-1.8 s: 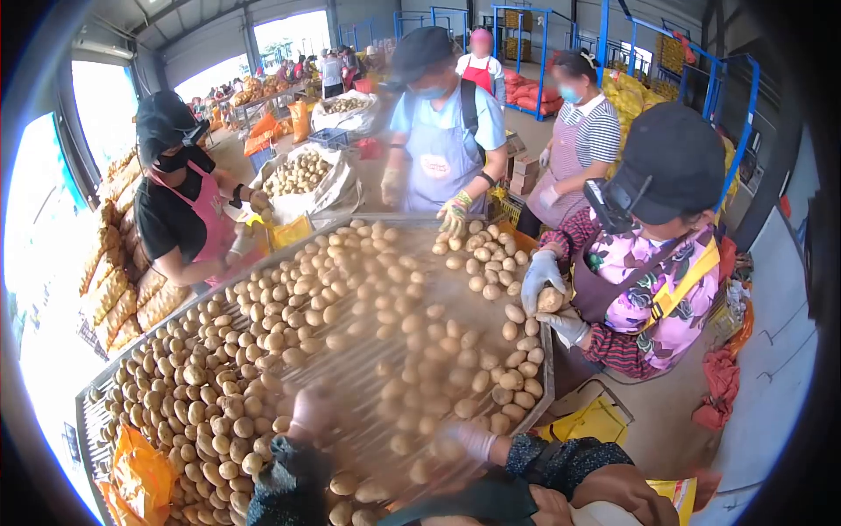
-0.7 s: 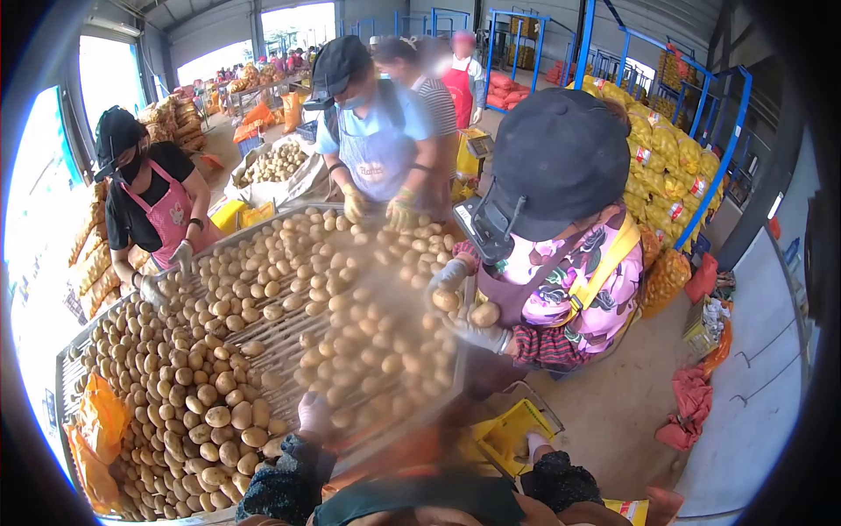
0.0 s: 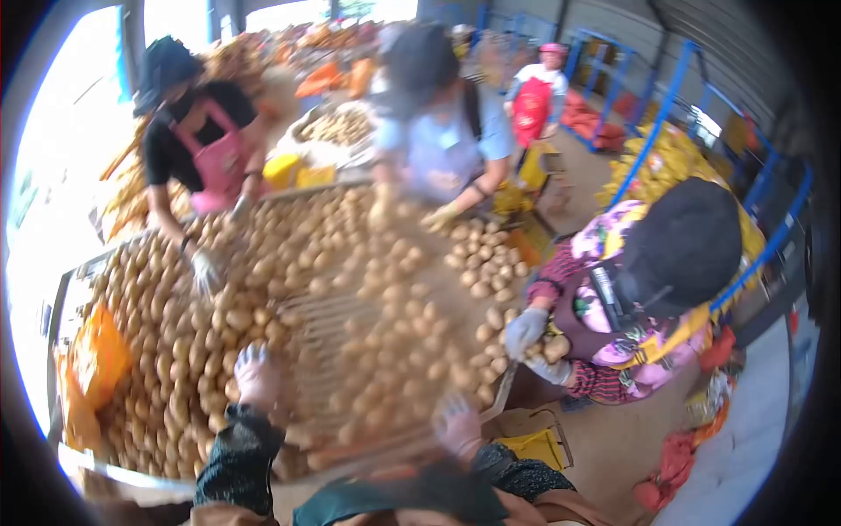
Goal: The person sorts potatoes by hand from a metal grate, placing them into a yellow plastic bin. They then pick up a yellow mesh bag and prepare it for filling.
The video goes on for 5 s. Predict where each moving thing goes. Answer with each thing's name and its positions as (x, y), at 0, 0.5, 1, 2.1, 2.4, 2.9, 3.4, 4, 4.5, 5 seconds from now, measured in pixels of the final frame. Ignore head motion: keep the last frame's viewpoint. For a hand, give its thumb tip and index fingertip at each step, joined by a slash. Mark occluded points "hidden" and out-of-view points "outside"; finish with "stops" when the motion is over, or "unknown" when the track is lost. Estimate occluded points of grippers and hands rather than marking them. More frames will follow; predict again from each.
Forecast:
handful of potatoes: hidden hidden hidden hidden (349, 359) (472, 448) (539, 493) hidden hidden hidden
handful of potatoes: hidden hidden hidden hidden (289, 395) (418, 454) (518, 473) hidden hidden hidden
left hand: (279, 370)/(268, 349) (274, 353)/(273, 339) (237, 421)/(226, 404) (245, 393)/(257, 393) (274, 375)/(294, 366) (418, 446)/(429, 431) (514, 462)/(520, 464) (323, 440)/(311, 426) (279, 417)/(278, 403) (283, 377)/(294, 374)
right hand: (436, 421)/(442, 402) (427, 413)/(433, 396) (264, 432)/(242, 413) (310, 381)/(308, 353) (346, 377)/(331, 360) (463, 460)/(459, 441) (543, 493)/(542, 486) (422, 455)/(418, 446) (303, 388)/(289, 380) (301, 385)/(303, 391)

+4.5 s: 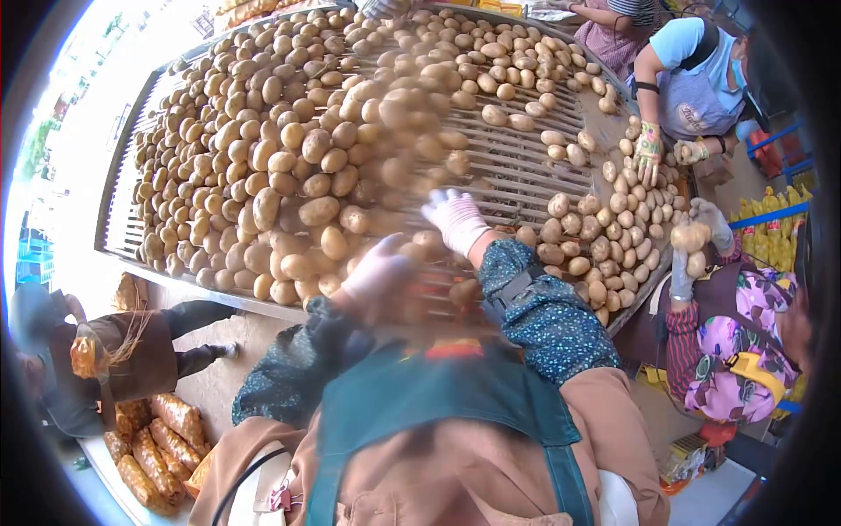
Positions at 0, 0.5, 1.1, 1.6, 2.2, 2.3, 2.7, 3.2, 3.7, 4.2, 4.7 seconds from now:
pair of large potatoes: hidden (463, 272) (520, 282) (589, 380) (582, 438) (583, 433) hidden hidden hidden hidden hidden
double handful of potatoes: hidden hidden hidden hidden hidden hidden hidden (340, 380) (396, 335) (461, 395) (530, 439)
left hand: (413, 261)/(412, 238) (440, 210)/(450, 208) (439, 177)/(463, 188) (572, 342)/(580, 324) (562, 373)/(564, 357) (521, 344)/(525, 333) (412, 282)/(423, 252) (309, 372)/(319, 360) (373, 341)/(376, 315) (418, 355)/(455, 335) (535, 426)/(554, 411)
right hand: (446, 224)/(431, 209) (460, 229)/(450, 232) (533, 288)/(505, 252) (613, 382)/(580, 348) (600, 434)/(588, 424) (597, 435)/(586, 427) (575, 413)/(575, 398) (404, 390)/(386, 382) (405, 339)/(395, 303) (477, 406)/(456, 386) (573, 438)/(557, 421)

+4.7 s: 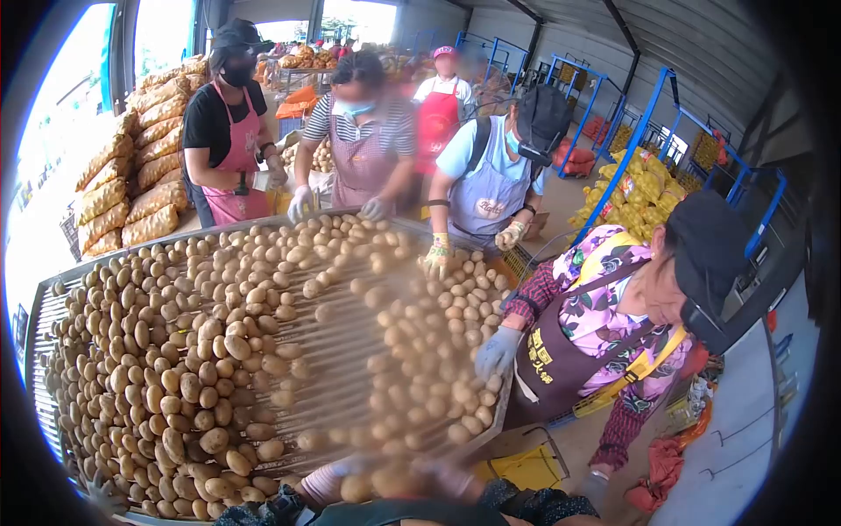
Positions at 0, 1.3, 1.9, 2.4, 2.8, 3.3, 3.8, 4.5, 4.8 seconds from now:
double handful of potatoes: (381, 483) (492, 497) (612, 489) hidden hidden hidden hidden hidden hidden
handful of potatoes: hidden hidden hidden hidden hidden hidden hidden (400, 440) (512, 440)
pair of potatoes: hidden hidden hidden hidden hidden hidden (388, 435) (466, 433) (563, 461)
left hand: (364, 468)/(388, 462) (469, 485)/(497, 476) (612, 476)/(611, 479) (550, 485)/(544, 479) (369, 487)/(356, 475) (340, 453)/(320, 429) (334, 402)/(326, 395) (364, 418)/(403, 416) (493, 416)/(515, 429)
right hand: (408, 466)/(392, 465) (512, 479)/(494, 474) (627, 482)/(613, 481) (588, 501)/(579, 498) (495, 483)/(488, 472) (402, 449)/(395, 437) (368, 420)/(368, 416) (477, 421)/(438, 424) (574, 445)/(551, 452)

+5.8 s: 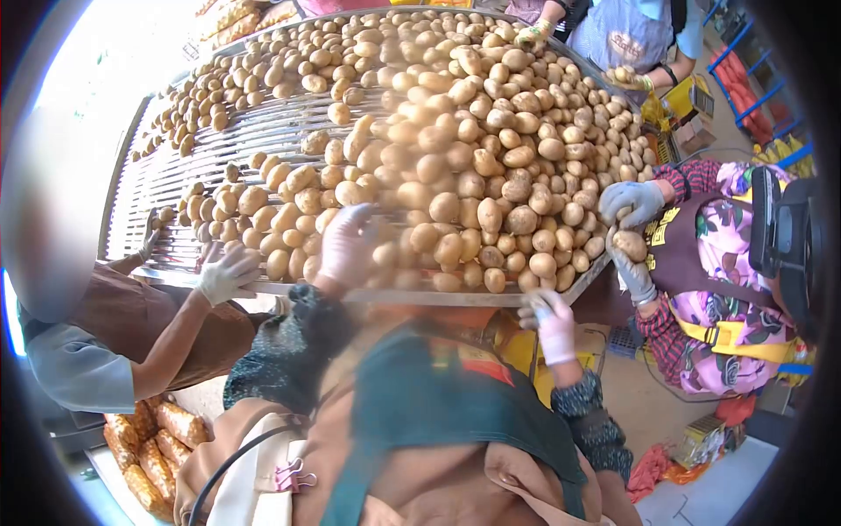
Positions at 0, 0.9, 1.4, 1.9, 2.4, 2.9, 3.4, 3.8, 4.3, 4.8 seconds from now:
pair of oval potatoes: hidden (352, 162) (378, 156) (407, 150) (513, 215) (575, 312) hidden hidden hidden hidden
pair of round potatoes: hidden (475, 192) (448, 145) (487, 164) (565, 250) (595, 382) hidden hidden hidden hidden
handful of potatoes: hidden hidden hidden hidden hidden hidden hidden hidden (521, 208) (442, 184)
left hand: (380, 226)/(383, 212) (355, 139)/(363, 147) (413, 160)/(398, 142) (395, 117)/(424, 134) (512, 177)/(538, 207) (584, 287)/(589, 303) (565, 313)/(561, 295) (478, 242)/(482, 212) (410, 170)/(409, 173) (398, 141)/(406, 147)
right hand: (531, 299)/(528, 294) (493, 181)/(473, 180) (460, 161)/(472, 141) (494, 151)/(478, 150) (588, 225)/(555, 225) (618, 370)/(594, 364) (591, 361)/(576, 363) (518, 254)/(529, 223) (523, 192)/(518, 192) (452, 190)/(453, 185)

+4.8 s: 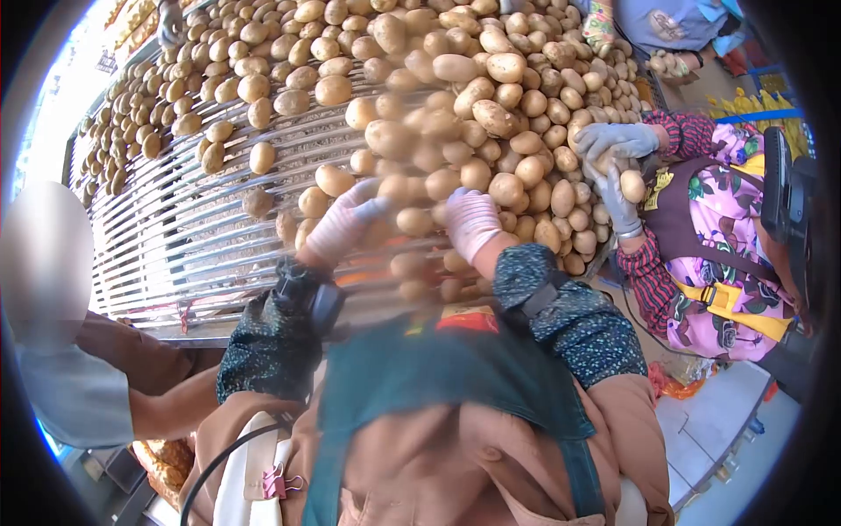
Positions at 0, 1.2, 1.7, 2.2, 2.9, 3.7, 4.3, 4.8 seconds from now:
handful of potatoes: (444, 210) (587, 369) hidden hidden hidden hidden hidden hidden
pair of potatoes: hidden hidden hidden hidden hidden (288, 245) (372, 284) (583, 365)
pair of potatoes: hidden hidden hidden hidden hidden (448, 238) (443, 267) (577, 376)
left hand: (395, 200)/(402, 190) (597, 362)/(594, 356) (401, 271)/(389, 246) (385, 214)/(364, 174) (370, 218)/(377, 198) (288, 268)/(280, 236) (347, 276)/(379, 262) (597, 354)/(592, 352)
right hand: (458, 220)/(458, 210) (598, 375)/(587, 368) (532, 314)/(534, 286) (438, 207)/(431, 171) (418, 207)/(420, 171) (435, 234)/(439, 210) (441, 276)/(427, 249) (594, 369)/(574, 358)

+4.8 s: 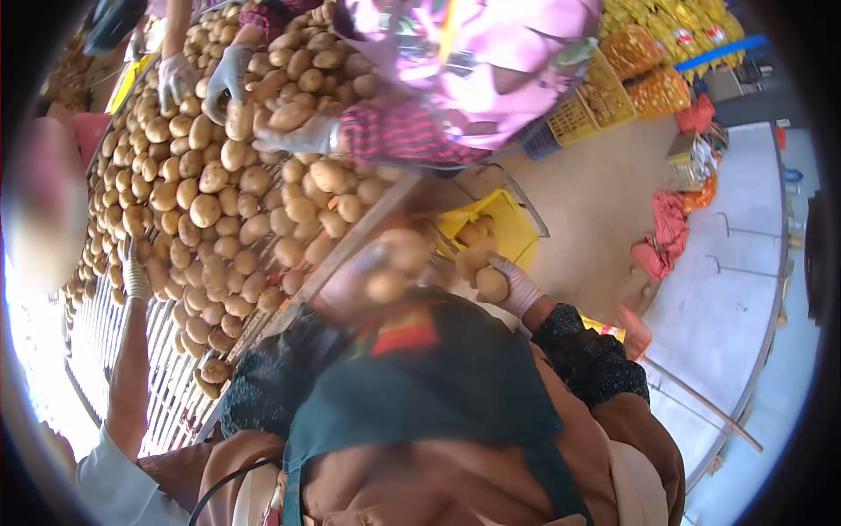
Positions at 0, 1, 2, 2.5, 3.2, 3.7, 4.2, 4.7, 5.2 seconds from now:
yellow mesh bag: (603, 330) (603, 330) (603, 330) (603, 330) (603, 330) (603, 330) (603, 330) (603, 330) (622, 371)
pair of potatoes: hidden hidden hidden (133, 252) (295, 195) (285, 206) hidden hidden hidden
pair of round potatoes: hidden hidden hidden (178, 197) (380, 189) (390, 217) hidden hidden hidden
left hand: (385, 246)/(417, 243) (185, 290)/(180, 283) (133, 236)/(127, 228) (130, 248)/(127, 236) (275, 165)/(317, 168) (269, 178)/(301, 174) (274, 233)/(241, 195) (313, 258)/(289, 216) (375, 309)/(361, 274)
right hand: (491, 253)/(471, 255) (270, 270)/(269, 261) (177, 193)/(183, 175) (167, 196)/(172, 177) (387, 153)/(361, 167) (382, 191)/(373, 180) (309, 283)/(311, 259) (479, 351)/(480, 343) (566, 365)/(566, 361)

